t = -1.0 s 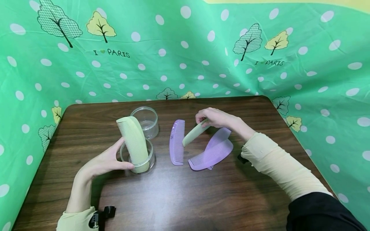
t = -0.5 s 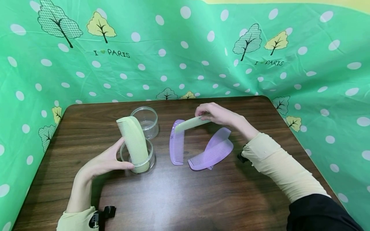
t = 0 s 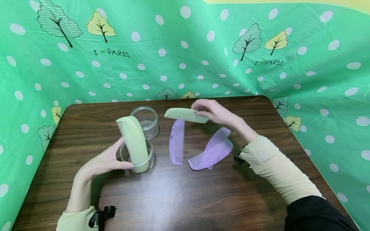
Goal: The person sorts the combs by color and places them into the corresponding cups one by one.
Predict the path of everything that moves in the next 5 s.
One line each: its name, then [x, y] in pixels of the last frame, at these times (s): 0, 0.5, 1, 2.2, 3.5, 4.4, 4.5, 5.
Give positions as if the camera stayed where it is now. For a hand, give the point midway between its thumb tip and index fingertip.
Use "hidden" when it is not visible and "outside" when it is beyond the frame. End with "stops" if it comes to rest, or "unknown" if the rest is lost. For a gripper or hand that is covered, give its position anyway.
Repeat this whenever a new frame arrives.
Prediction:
light green comb: [186, 115] [179, 109] [169, 108] [136, 117] [129, 133] [129, 144] stops
right hand: [199, 112] [194, 109] [185, 108] [154, 120] [146, 136] [146, 147] [147, 145] [160, 135]

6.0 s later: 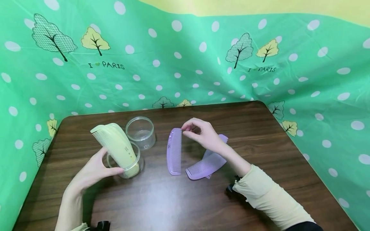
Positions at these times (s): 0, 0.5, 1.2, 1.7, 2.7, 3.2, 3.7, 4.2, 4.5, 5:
light green comb: [116, 148] [113, 145] [113, 144] [110, 140] stops
clear plastic cup: [140, 133] [140, 133] [140, 133] [140, 133] [140, 133] [140, 133] [140, 133] [140, 133] [146, 133] [148, 135]
left hand: [126, 158] [123, 156] [121, 152] [94, 142] [111, 119] [142, 115] [151, 118] [152, 123] [152, 124] [152, 126]
right hand: [189, 132] [200, 128] [207, 127] [209, 125] [212, 126] [212, 126] [214, 128] [213, 129] [213, 130] [213, 132]

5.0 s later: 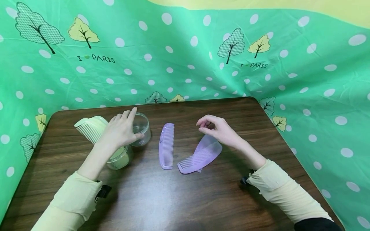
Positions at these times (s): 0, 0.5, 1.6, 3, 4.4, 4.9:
clear plastic cup: [138, 130] [143, 131] [147, 132] [155, 131] stops
left hand: [144, 121] [150, 124] [155, 125] [158, 125] stops
right hand: [204, 128] [202, 136] [201, 157] [205, 163] [205, 162] [206, 159]

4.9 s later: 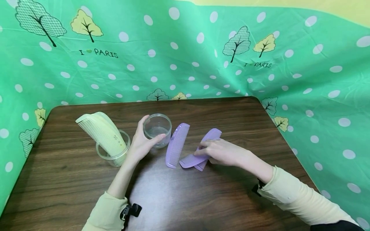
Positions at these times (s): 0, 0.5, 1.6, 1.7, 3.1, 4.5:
clear plastic cup: [158, 131] [158, 131] [158, 132] [158, 133] [161, 139] [162, 141]
purple comb: [200, 157] [197, 151] [197, 127] [197, 125] [181, 100] [167, 111]
left hand: [161, 125] [162, 125] [161, 126] [162, 127] [165, 133] [166, 135]
right hand: [208, 158] [208, 150] [207, 126] [207, 123] [194, 100] [178, 110]

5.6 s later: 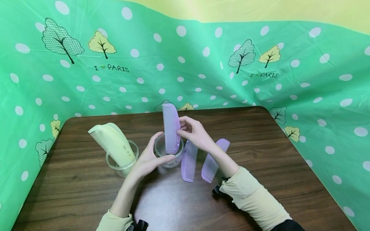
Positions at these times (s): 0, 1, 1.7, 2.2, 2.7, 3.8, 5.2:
purple comb: [172, 128] [171, 140] stops
right hand: [182, 127] [184, 130] [187, 133] [188, 136] [190, 147] [194, 157] [197, 158]

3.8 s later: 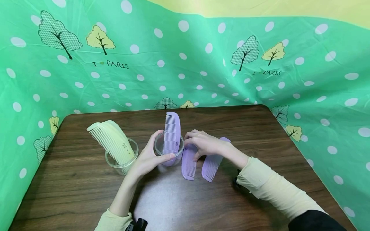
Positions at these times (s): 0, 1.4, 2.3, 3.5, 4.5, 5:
purple comb: [189, 158] [191, 159] [193, 158] [196, 155] [195, 142] [197, 132]
right hand: [194, 156] [197, 157] [199, 156] [205, 150] [210, 137] [210, 131]

